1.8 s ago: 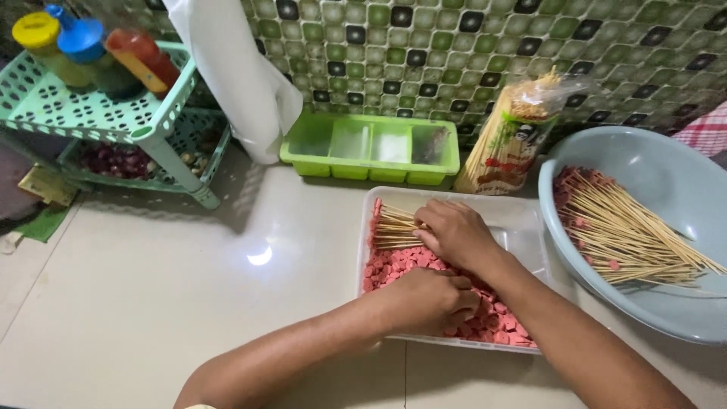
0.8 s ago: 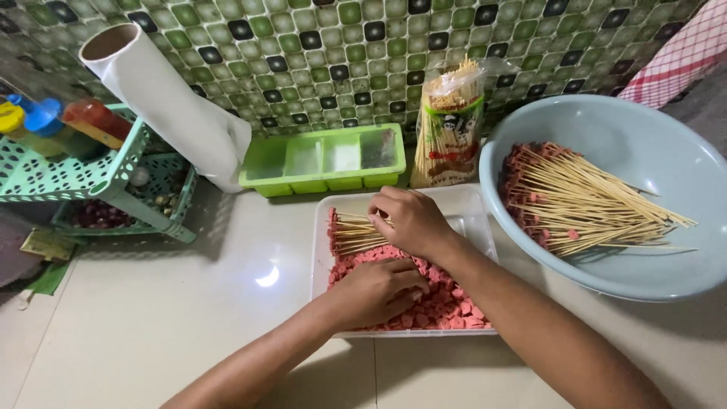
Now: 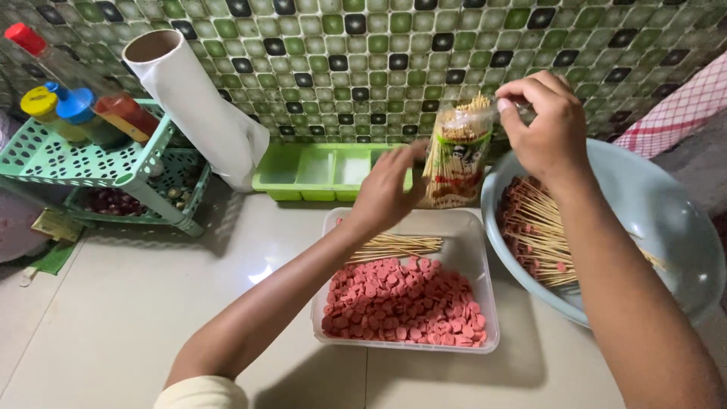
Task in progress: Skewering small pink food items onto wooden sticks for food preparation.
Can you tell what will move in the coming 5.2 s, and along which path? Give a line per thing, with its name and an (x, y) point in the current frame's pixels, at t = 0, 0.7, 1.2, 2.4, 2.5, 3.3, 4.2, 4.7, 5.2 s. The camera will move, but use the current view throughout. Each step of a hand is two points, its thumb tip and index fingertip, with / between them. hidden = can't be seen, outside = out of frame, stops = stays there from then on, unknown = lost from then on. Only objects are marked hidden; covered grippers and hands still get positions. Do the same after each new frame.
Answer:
bunch of bare wooden skewers: hidden hidden hidden hidden hidden hidden hidden (478, 102) (525, 56)
left hand: (425, 181)/(429, 144) (461, 148)/(433, 95) (457, 153)/(433, 102) (457, 152)/(436, 121) (458, 153)/(436, 122) (458, 156)/(435, 128) (456, 156)/(434, 129) (456, 151)/(438, 126) (443, 137)/(435, 112)
right hand: (505, 100)/(501, 94) (483, 117)/(478, 119) (482, 131)/(477, 133) (470, 143)/(473, 136) (473, 142)/(477, 134) (469, 146)/(472, 135) (482, 132)/(479, 127) (484, 97)/(488, 84) (547, 19)/(545, 21)

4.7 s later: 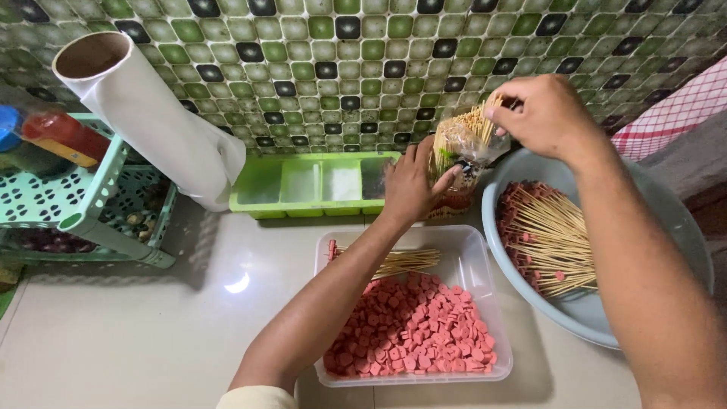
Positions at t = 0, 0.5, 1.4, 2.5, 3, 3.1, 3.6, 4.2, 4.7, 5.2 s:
bunch of bare wooden skewers: (483, 118) (544, 75) (467, 180) (429, 268) (426, 262) (427, 261) (418, 263) (421, 267) (428, 275) (441, 274)
left hand: (457, 168)/(434, 139) (445, 156)/(432, 126) (484, 163)/(527, 174) (447, 266)/(467, 274) (442, 282)/(462, 280) (425, 261)/(437, 240) (407, 257)/(404, 223) (413, 260)/(413, 232) (424, 268)/(418, 234) (390, 250)/(406, 234)
right hand: (491, 113)/(492, 97) (571, 35)/(568, 38) (548, 192)/(539, 190) (458, 295)/(429, 294) (440, 294)/(422, 278) (439, 293)/(427, 300) (434, 296)/(419, 298) (434, 297)/(420, 300) (436, 297)/(427, 298) (441, 296)/(435, 293)

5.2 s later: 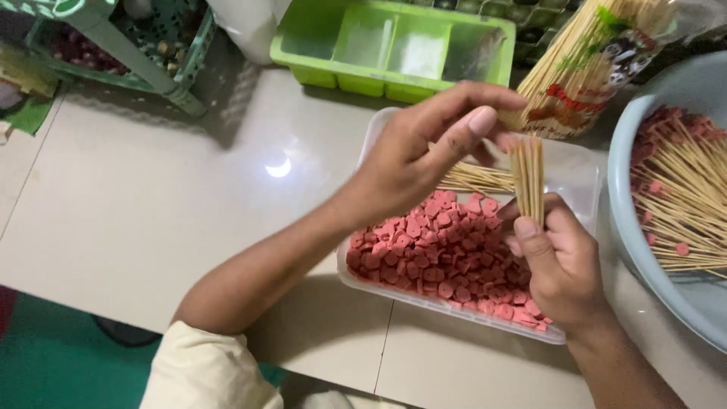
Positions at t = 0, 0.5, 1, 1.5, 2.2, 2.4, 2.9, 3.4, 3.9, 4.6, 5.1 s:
bunch of bare wooden skewers: (529, 193) (514, 198) (512, 202) (499, 204) (501, 205) (524, 191) (515, 195) stops
small pink sausage slice: hidden hidden hidden hidden (444, 241) (460, 193) (438, 135) (437, 135) (437, 135) (438, 135) (444, 141)
left hand: (486, 124)/(518, 107) (396, 232)/(416, 233) (393, 221)/(411, 236) (413, 249)/(424, 257) (439, 248)/(442, 246) (446, 179)/(460, 180) (429, 141)/(444, 119) (425, 137)/(445, 121) (424, 137)/(448, 133) (425, 138)/(448, 129) (433, 147)/(452, 131)
right hand: (521, 221)/(510, 217) (509, 227)/(495, 217) (506, 227)/(495, 217) (498, 229)/(485, 218) (500, 227)/(488, 217) (518, 220)/(518, 213) (500, 217)/(508, 207) stops

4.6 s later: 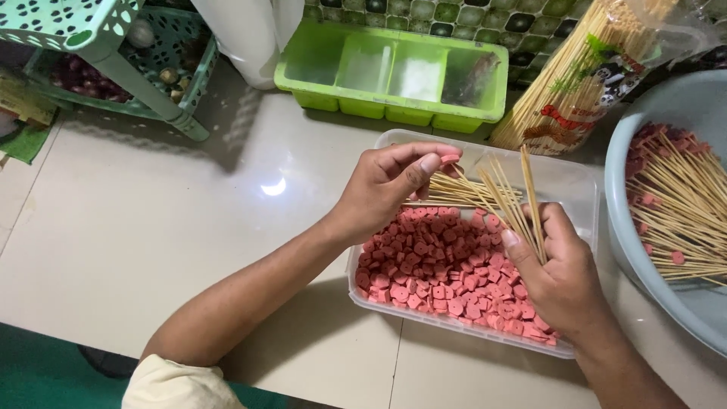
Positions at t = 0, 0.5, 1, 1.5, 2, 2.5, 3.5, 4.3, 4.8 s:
bunch of bare wooden skewers: (519, 212) (520, 213) (518, 213) (525, 193) (448, 161) (446, 160) (442, 157) (430, 158) (431, 153)
left hand: (436, 164)/(457, 154) (444, 172)/(461, 155) (443, 176)/(461, 152) (493, 360)/(498, 330) (480, 339)/(489, 317) (477, 334)/(473, 315) (476, 329)/(476, 314) stops
right hand: (507, 236)/(512, 225) (508, 235)/(514, 222) (507, 234)/(506, 220) (518, 221)/(509, 220) (467, 185)/(461, 181) (462, 186)/(455, 179) (454, 182)/(446, 179) (450, 177)/(443, 170) (452, 176)/(444, 170)

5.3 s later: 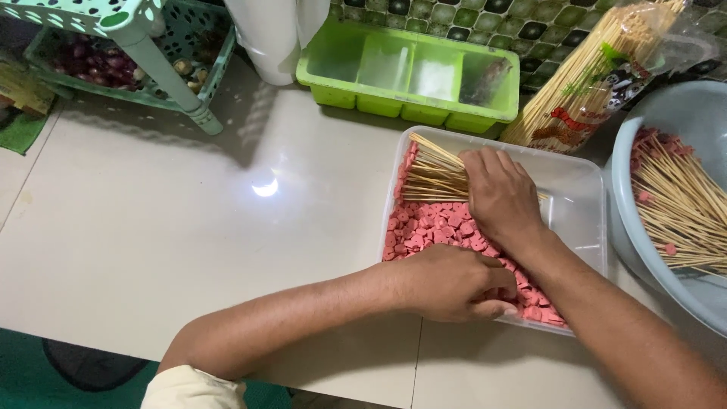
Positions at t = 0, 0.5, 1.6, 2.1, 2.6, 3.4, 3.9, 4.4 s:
bunch of bare wooden skewers: (448, 156) (474, 129) (508, 173) (503, 181) (508, 177) (528, 181) stops
small pink sausage slice: hidden hidden hidden hidden (496, 239) (470, 143) (467, 136) (474, 140)
left hand: (507, 310)/(505, 297) (515, 301)/(514, 286) (456, 252)/(464, 236) (457, 254)/(465, 235) (486, 247)/(502, 238) (470, 150)/(475, 137) (459, 143)/(469, 136) (468, 150)/(472, 135)
right hand: (473, 174)/(467, 166) (496, 156)/(488, 152) (517, 201)/(498, 192) (512, 205)/(493, 193) (518, 200)/(500, 196) (520, 209)/(522, 199) stops

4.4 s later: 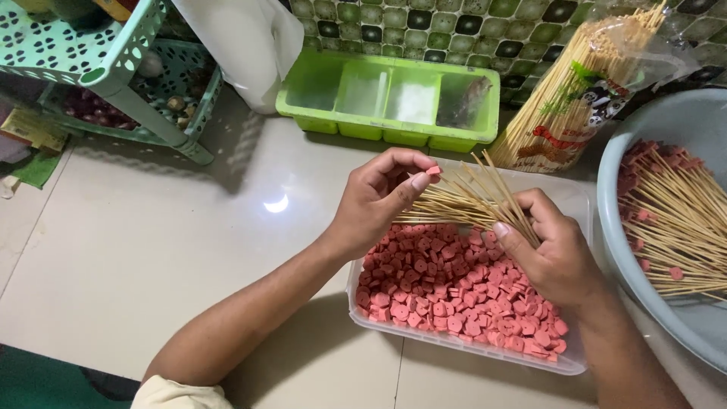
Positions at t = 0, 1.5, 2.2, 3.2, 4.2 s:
bunch of bare wooden skewers: (502, 204) (502, 205) (499, 201) (436, 190) (429, 194)
left hand: (425, 180)/(432, 164) (429, 185)/(435, 176) (480, 288)/(487, 275) (463, 313)/(457, 302) (464, 288)/(468, 264)
right hand: (497, 231)/(496, 223) (495, 228)/(495, 223) (499, 222)/(497, 223) (455, 207)/(445, 206) (449, 208)/(440, 201)

